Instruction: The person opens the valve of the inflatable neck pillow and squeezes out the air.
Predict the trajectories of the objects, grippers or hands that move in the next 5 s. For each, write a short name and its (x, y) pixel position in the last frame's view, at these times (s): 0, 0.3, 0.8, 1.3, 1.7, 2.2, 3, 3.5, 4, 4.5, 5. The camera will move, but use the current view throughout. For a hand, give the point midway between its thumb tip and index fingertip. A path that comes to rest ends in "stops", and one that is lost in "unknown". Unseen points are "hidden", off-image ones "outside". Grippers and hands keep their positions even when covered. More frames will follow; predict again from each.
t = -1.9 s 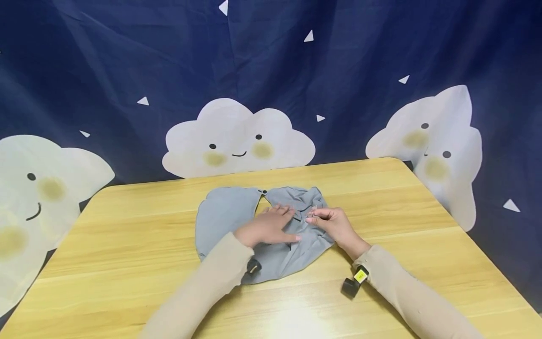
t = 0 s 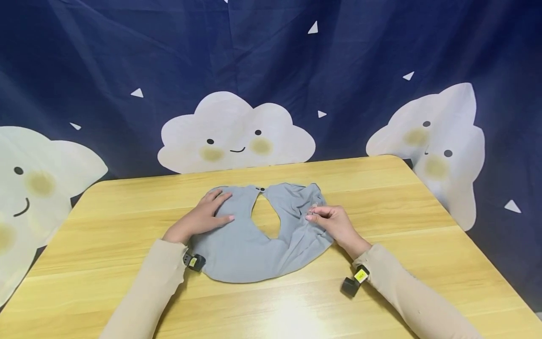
left hand: (229, 205) (222, 206) (210, 204) (184, 202) (176, 223) (188, 234) (190, 242) (186, 245) (180, 246) (182, 242) (185, 212)
right hand: (306, 216) (306, 216) (309, 215) (328, 202) (326, 188) (318, 185) (316, 187) (320, 187) (326, 187) (324, 183) (330, 207)

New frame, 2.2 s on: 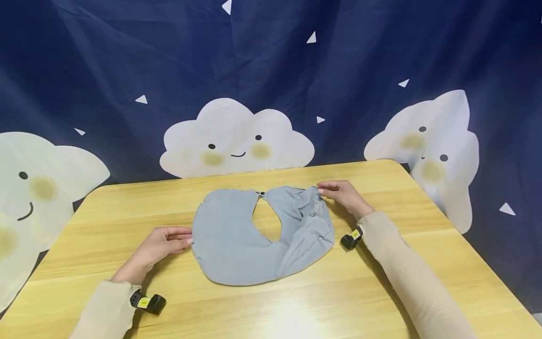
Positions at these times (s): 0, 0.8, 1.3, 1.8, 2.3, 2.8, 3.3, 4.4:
left hand: (189, 237) (192, 245) (188, 247) (182, 249) (183, 245) (186, 216) (190, 202) (198, 203)
right hand: (318, 188) (316, 191) (319, 191) (325, 190) (324, 187) (329, 210) (332, 234) (326, 238)

